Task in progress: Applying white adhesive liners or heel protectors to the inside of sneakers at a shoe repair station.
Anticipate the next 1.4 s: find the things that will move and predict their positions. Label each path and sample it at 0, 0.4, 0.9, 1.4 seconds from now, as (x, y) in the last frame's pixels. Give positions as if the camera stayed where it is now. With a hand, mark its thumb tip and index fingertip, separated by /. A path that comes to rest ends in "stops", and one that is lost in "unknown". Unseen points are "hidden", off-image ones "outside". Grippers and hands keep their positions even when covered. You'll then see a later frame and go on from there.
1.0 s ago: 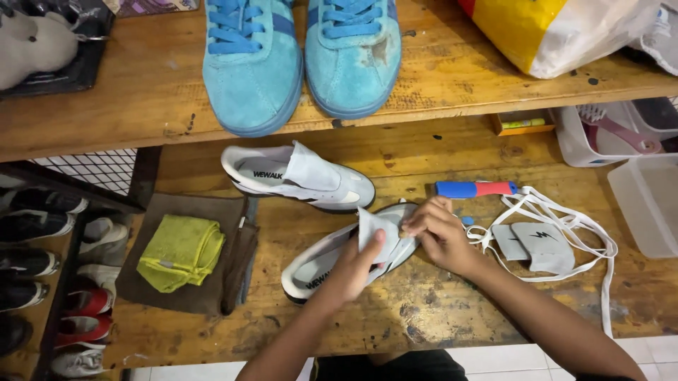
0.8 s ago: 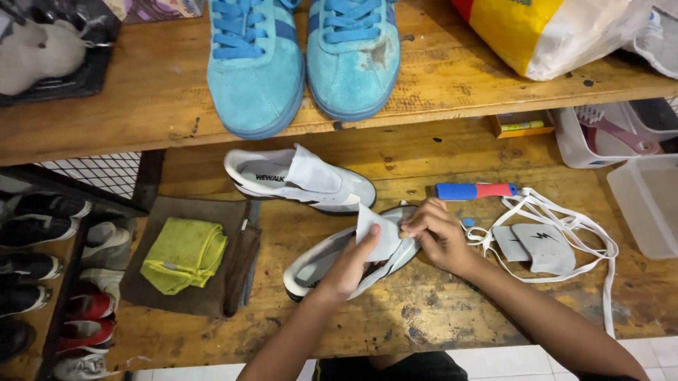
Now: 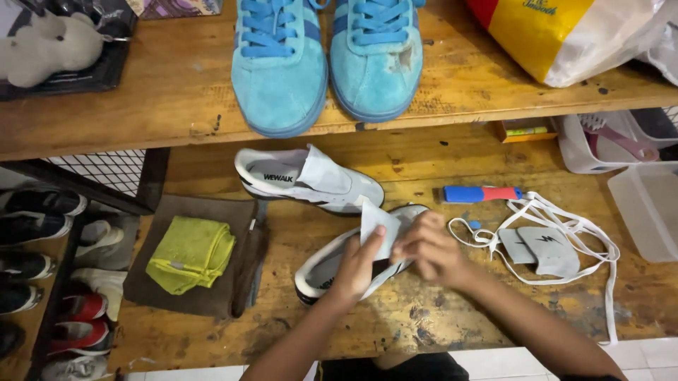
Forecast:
right hand: (412, 244)/(404, 255) (411, 239)/(408, 251) (416, 230)/(412, 242) (404, 256)/(397, 264)

